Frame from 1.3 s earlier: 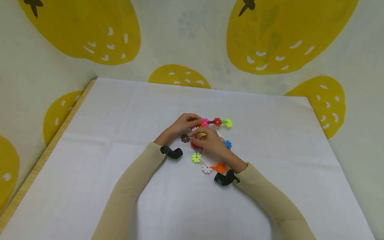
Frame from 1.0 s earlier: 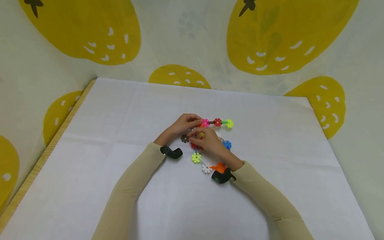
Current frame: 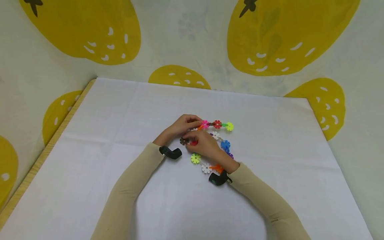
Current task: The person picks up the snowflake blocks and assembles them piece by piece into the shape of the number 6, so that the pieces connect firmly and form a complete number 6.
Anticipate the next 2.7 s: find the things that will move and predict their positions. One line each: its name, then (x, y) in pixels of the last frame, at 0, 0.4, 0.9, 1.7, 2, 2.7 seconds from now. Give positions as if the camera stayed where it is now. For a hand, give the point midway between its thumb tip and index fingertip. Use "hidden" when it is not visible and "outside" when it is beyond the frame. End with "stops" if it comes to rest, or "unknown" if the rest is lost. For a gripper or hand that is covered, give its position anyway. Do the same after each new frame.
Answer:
brown snowflake block: (184, 141) (183, 144) (184, 147) (188, 140) (200, 131) (224, 125)
right hand: (188, 143) (186, 146) (187, 150) (192, 140) (206, 131) (230, 124)

